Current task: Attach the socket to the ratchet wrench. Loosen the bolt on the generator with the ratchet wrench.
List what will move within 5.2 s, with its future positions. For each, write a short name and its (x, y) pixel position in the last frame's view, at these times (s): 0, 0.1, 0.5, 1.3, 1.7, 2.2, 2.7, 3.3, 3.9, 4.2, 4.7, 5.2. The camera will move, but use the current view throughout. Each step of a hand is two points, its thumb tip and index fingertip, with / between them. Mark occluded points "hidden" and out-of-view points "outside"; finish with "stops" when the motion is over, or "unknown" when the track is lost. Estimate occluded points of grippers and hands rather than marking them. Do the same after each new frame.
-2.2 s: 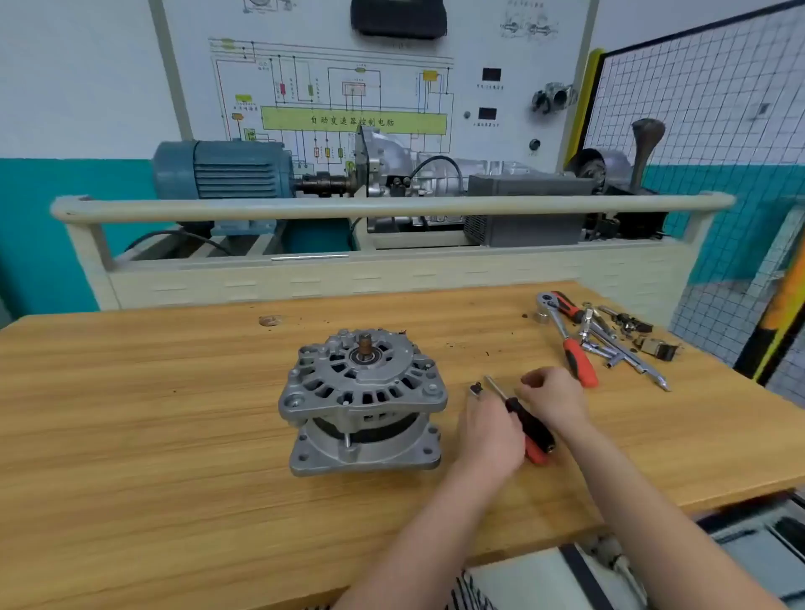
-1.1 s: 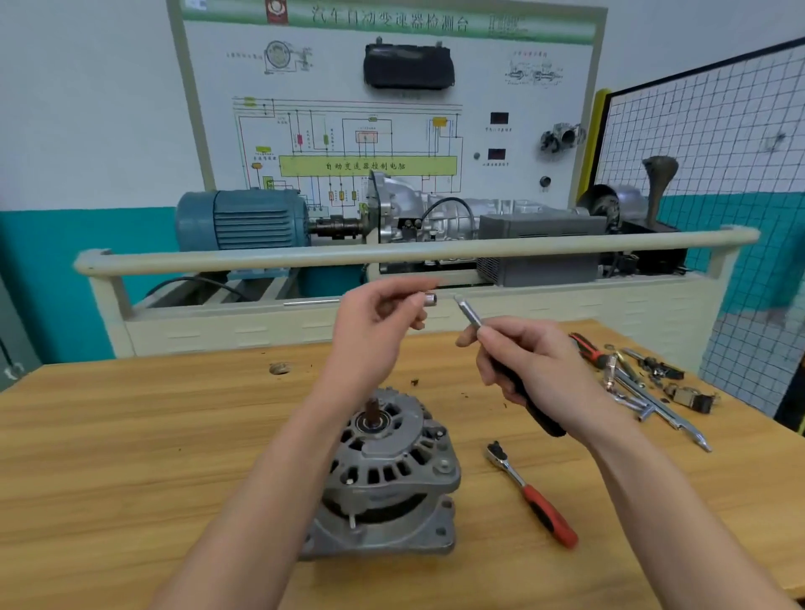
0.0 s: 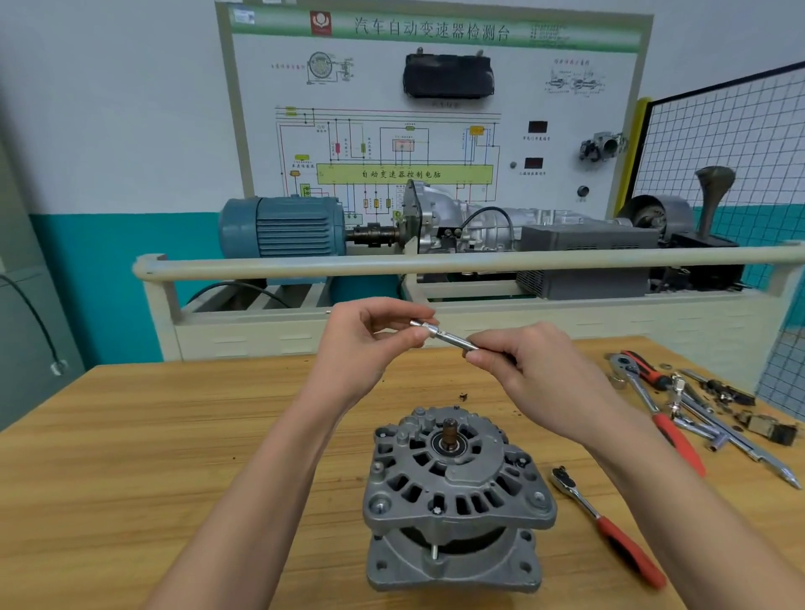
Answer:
black-handled socket driver: (496, 355) (494, 356) (494, 356) (489, 366) (495, 366) (480, 302) (407, 326) (443, 324) (395, 352) (368, 364) (358, 368) (406, 376)
small chrome socket: (425, 327) (424, 333) (426, 334) (429, 358) (428, 364) (416, 396) (402, 434) (421, 429) (395, 455) (387, 465) (397, 460) (423, 479)
left hand: (429, 331)/(435, 313) (427, 335)/(434, 318) (428, 335)/(434, 343) (431, 357)/(422, 382) (442, 370)/(435, 382) (416, 338)/(418, 362) (414, 401)/(423, 399) (438, 378)/(444, 359) (409, 398)/(414, 389) (392, 400)/(402, 376) (387, 394)/(394, 381) (427, 406)/(434, 384)
right hand: (464, 347)/(473, 371) (462, 349)/(471, 370) (463, 348)/(473, 369) (459, 354)/(494, 375) (457, 361)/(448, 365) (483, 305)/(514, 261) (394, 349)/(386, 347) (418, 344)/(417, 342) (373, 356)/(379, 363) (370, 351)/(369, 348) (417, 437)/(421, 408) (424, 424)/(408, 413)

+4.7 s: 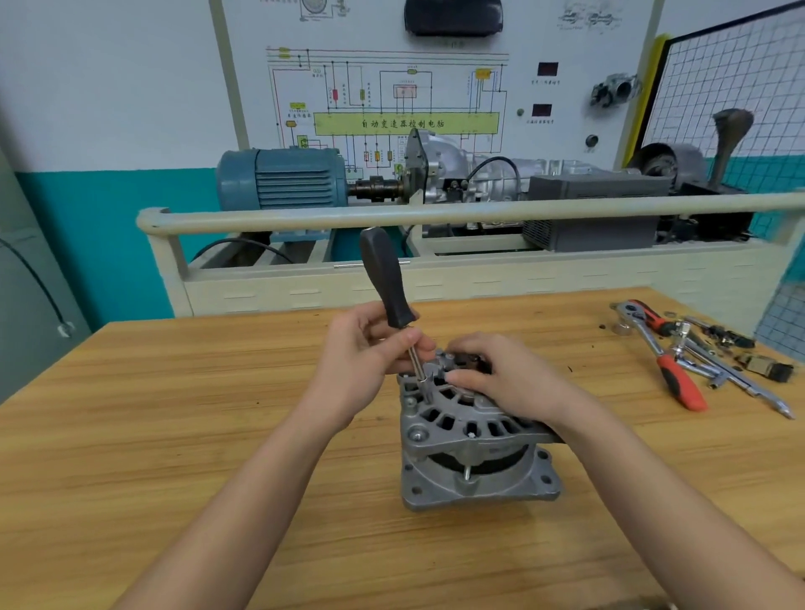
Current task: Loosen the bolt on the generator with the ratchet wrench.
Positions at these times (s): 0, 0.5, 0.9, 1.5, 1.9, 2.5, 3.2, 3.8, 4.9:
black-handled socket driver: (394, 299) (441, 307) (435, 299) (457, 299) (472, 300) (456, 307) (456, 303) (461, 312) (446, 301)
small chrome socket: (426, 391) (452, 407) (444, 393) stops
gray metal generator: (474, 434) (466, 430) (455, 416) (463, 409) stops
left hand: (415, 331)/(421, 318) (454, 341)/(460, 320) (452, 345)/(450, 323) (470, 356)/(459, 321) (470, 325)/(479, 320) (466, 347)/(467, 328) (458, 326)/(471, 317) (471, 333)/(468, 321) (456, 321)/(468, 316)
right hand: (440, 374)/(441, 349) (446, 363)/(429, 354) (439, 353)/(438, 362) (430, 287)/(440, 251) (471, 274)/(456, 260) (425, 258)/(423, 235) (441, 251)/(415, 240) (446, 223)/(451, 254) (442, 240)/(411, 243)

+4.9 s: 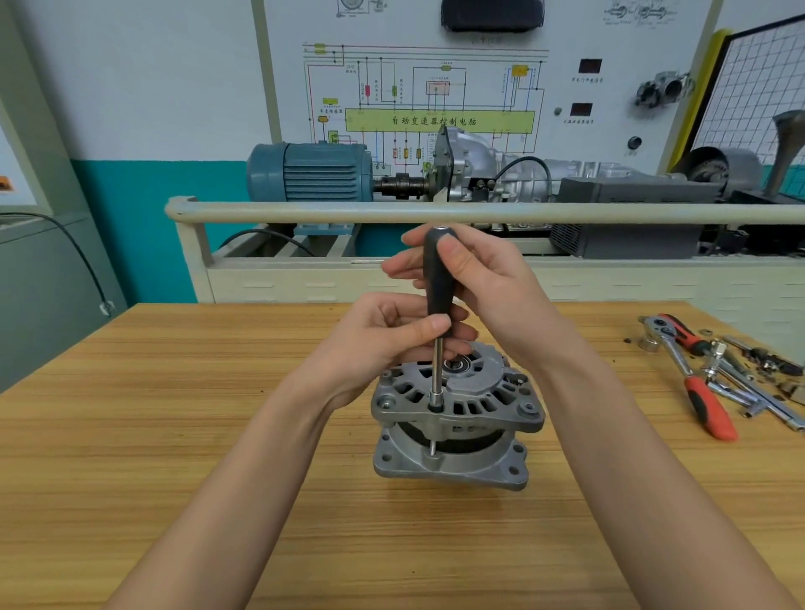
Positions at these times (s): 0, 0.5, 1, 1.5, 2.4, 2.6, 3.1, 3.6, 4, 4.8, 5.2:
black-handled socket driver: (439, 302) (436, 299) (439, 306) (443, 302) (454, 302) (457, 301) (453, 295) (441, 287) (451, 284) (440, 284) (417, 284)
small red-handled ratchet wrench: hidden hidden hidden (631, 484) (631, 484) (631, 484) (616, 465) (614, 287) (568, 236) (549, 217) (511, 207)
left hand: (448, 324)/(465, 319) (451, 323)/(455, 320) (473, 333)/(437, 324) (449, 328)/(456, 307) (454, 317)/(468, 302) (460, 314)/(472, 302) (459, 297)/(473, 292) (479, 257)/(462, 274) (488, 268)/(468, 270) (479, 251)/(457, 267) (447, 250)/(429, 260)
right hand: (437, 238)/(405, 240) (417, 265)/(413, 241) (400, 272)/(427, 242) (436, 263)/(420, 248) (580, 312)/(567, 307) (579, 420)/(587, 411) (567, 401)/(568, 409) (503, 182)/(509, 222) (448, 188)/(467, 216) (457, 143)/(462, 173) (481, 284)/(484, 257)

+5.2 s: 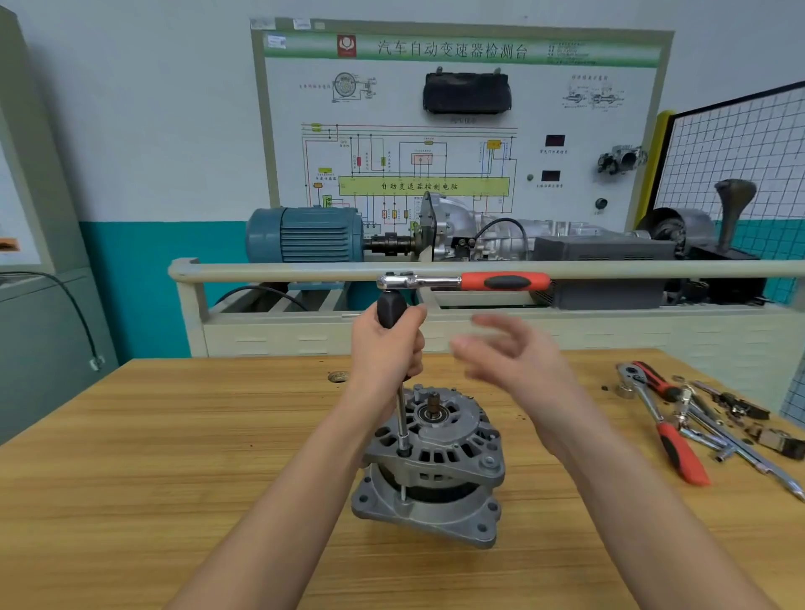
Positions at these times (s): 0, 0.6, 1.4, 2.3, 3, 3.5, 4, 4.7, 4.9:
black-handled socket driver: (396, 342) (407, 329) (401, 348) (396, 360) (398, 360) (405, 361) (402, 362) (399, 369) (396, 367)
small red-handled ratchet wrench: (465, 282) (469, 303) (459, 288) (459, 291) (458, 285) (470, 284) (464, 286) (452, 294) (448, 286)
left hand: (422, 311)/(405, 321) (438, 307)/(422, 327) (431, 325)/(406, 340) (433, 317)/(401, 337) (436, 322)/(410, 335) (440, 313)/(408, 331) (450, 321)/(419, 339) (425, 310)/(400, 323) (440, 318)/(410, 334)
right hand: (445, 344)/(452, 318) (472, 251)/(480, 316) (515, 235)/(513, 300) (523, 238)/(531, 287) (517, 229)/(526, 284) (534, 230)/(537, 273) (528, 227)/(535, 284) (494, 232)/(496, 307) (506, 225)/(520, 283)

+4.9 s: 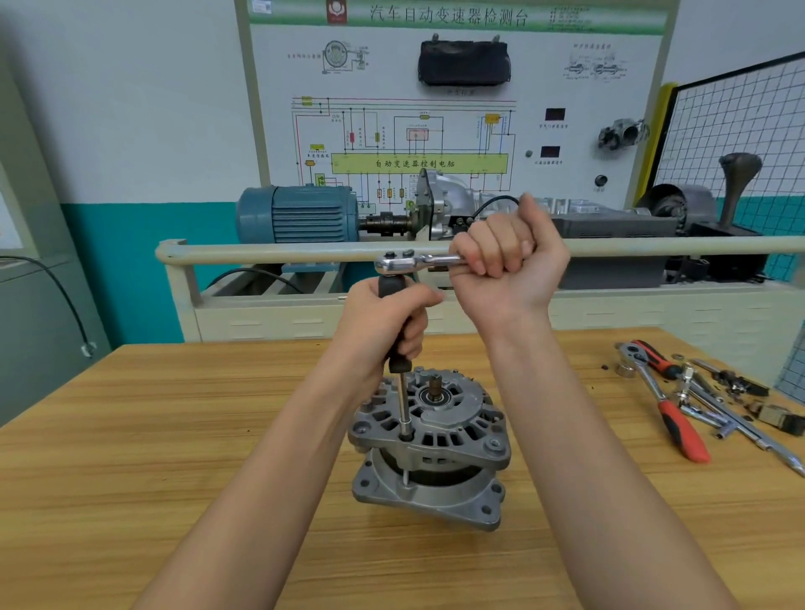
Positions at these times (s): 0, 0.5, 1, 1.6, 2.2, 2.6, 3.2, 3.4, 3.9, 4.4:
black-handled socket driver: (398, 350) (407, 349) (398, 343) (403, 350) (411, 348) (408, 349) (408, 347) (413, 349) (413, 345) (406, 347)
small red-handled ratchet wrench: (455, 260) (473, 263) (458, 260) (470, 276) (475, 267) (487, 277) (478, 268) (484, 282) (475, 261) (484, 271)
left hand: (443, 297)/(412, 314) (441, 284)/(411, 304) (446, 290)/(417, 306) (425, 291)/(406, 297) (465, 292)/(417, 322) (439, 290)/(417, 302) (445, 288)/(418, 308) (440, 290)/(424, 303) (475, 302)/(426, 320) (444, 298)/(416, 309)
right hand: (514, 196)/(530, 259) (529, 208)/(545, 272) (515, 203)/(535, 263) (488, 220)/(501, 284) (534, 222)/(552, 274) (521, 226)/(530, 302) (533, 216)/(556, 282) (498, 227)/(505, 287) (528, 220)/(547, 270) (516, 220)/(530, 293)

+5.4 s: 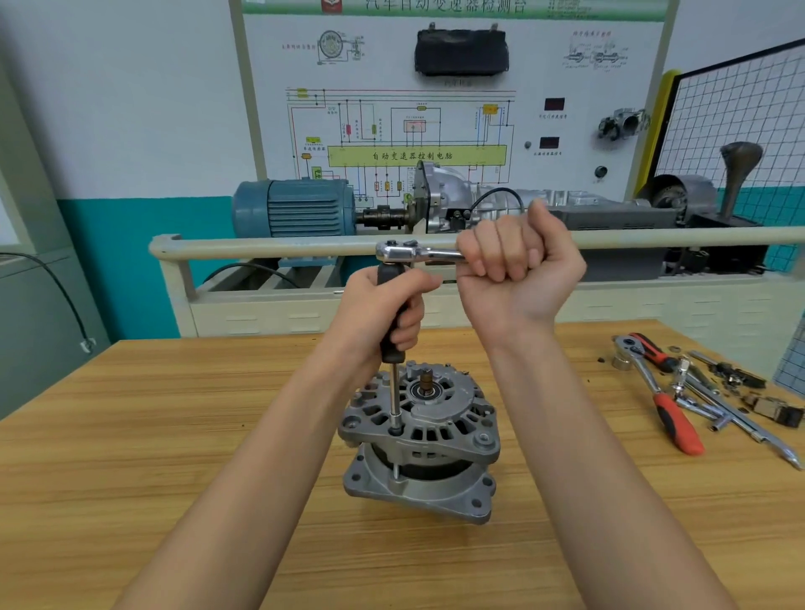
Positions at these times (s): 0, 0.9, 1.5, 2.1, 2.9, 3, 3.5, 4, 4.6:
small red-handled ratchet wrench: (459, 254) (458, 255) (472, 276) (466, 255) (467, 254) (475, 256) (454, 252) (473, 271) (473, 257)
left hand: (443, 283)/(409, 304) (446, 293)/(411, 310) (431, 281)/(411, 300) (438, 277)/(401, 302) (443, 282)/(407, 302) (440, 283)/(412, 297) (448, 293)/(413, 306) (427, 280)/(408, 290) (445, 286)/(410, 299)
right hand: (518, 204)/(539, 265) (519, 204)/(537, 264) (493, 226)/(504, 303) (518, 205)/(538, 270) (518, 213)/(538, 264) (523, 210)/(534, 275) (506, 206)/(525, 257) (487, 223)/(498, 292) (527, 212)/(547, 270)

